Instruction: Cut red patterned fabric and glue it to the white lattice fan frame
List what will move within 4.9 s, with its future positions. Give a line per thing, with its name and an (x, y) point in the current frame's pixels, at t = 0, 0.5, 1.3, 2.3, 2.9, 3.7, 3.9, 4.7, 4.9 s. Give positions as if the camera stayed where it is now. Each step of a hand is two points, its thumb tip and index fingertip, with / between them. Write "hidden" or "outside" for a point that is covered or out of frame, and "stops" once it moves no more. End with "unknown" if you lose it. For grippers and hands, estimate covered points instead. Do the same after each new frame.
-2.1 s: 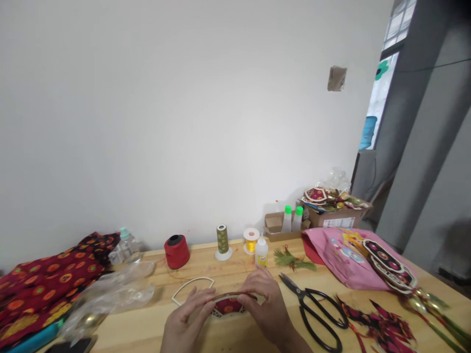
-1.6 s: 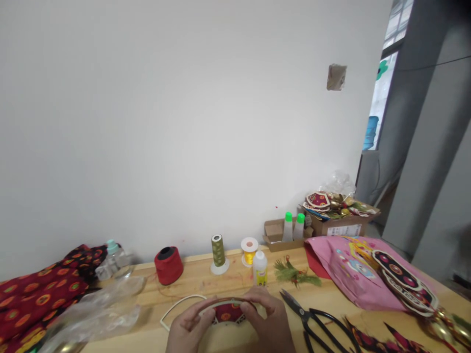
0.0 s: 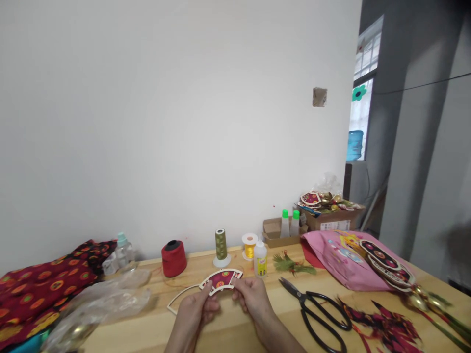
white lattice fan frame with red patterned fabric: (222, 280) (219, 276) (219, 276) (218, 277) (220, 278) (222, 278) (221, 282) (226, 290) (225, 293)
left hand: (217, 281)/(216, 298) (213, 280)/(215, 297) (211, 282)/(215, 304) (220, 286)/(222, 287) (223, 287)/(223, 288) (210, 280)/(215, 278) (210, 285)/(211, 280) (213, 283)/(217, 278) (215, 283)/(220, 279)
right hand: (232, 276)/(234, 297) (232, 272)/(232, 295) (231, 290)/(235, 256) (226, 284)/(230, 270) (239, 268)/(231, 278) (240, 268)/(236, 280) (238, 270)/(234, 283) (238, 272)/(232, 277) (234, 275)/(230, 277)

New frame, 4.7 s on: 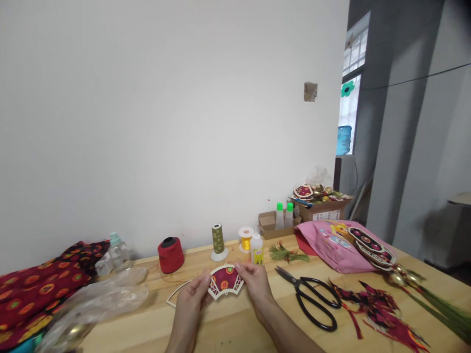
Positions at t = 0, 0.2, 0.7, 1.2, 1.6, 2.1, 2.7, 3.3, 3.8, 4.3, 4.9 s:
white lattice fan frame with red patterned fabric: (224, 280) (223, 284) (223, 288) (226, 291) (219, 269) (221, 267) (223, 275) (219, 273) (220, 276) (225, 288) (227, 298)
left hand: (212, 275)/(216, 271) (214, 275)/(218, 271) (219, 277)/(221, 273) (218, 277)/(222, 272) (215, 276)/(217, 271) (217, 278)/(217, 274) (211, 284)/(205, 260) (202, 272)/(204, 263) (206, 273)/(208, 266) (215, 276)/(219, 272) (223, 281)/(225, 277)
right hand: (235, 263)/(230, 269) (232, 266)/(228, 269) (226, 272)/(223, 273) (226, 271)/(226, 274) (228, 268)/(226, 265) (223, 278)/(222, 271) (232, 271)/(229, 270) (232, 262)/(226, 266) (233, 263)/(228, 266) (226, 271)/(223, 273) (221, 278)/(223, 282)

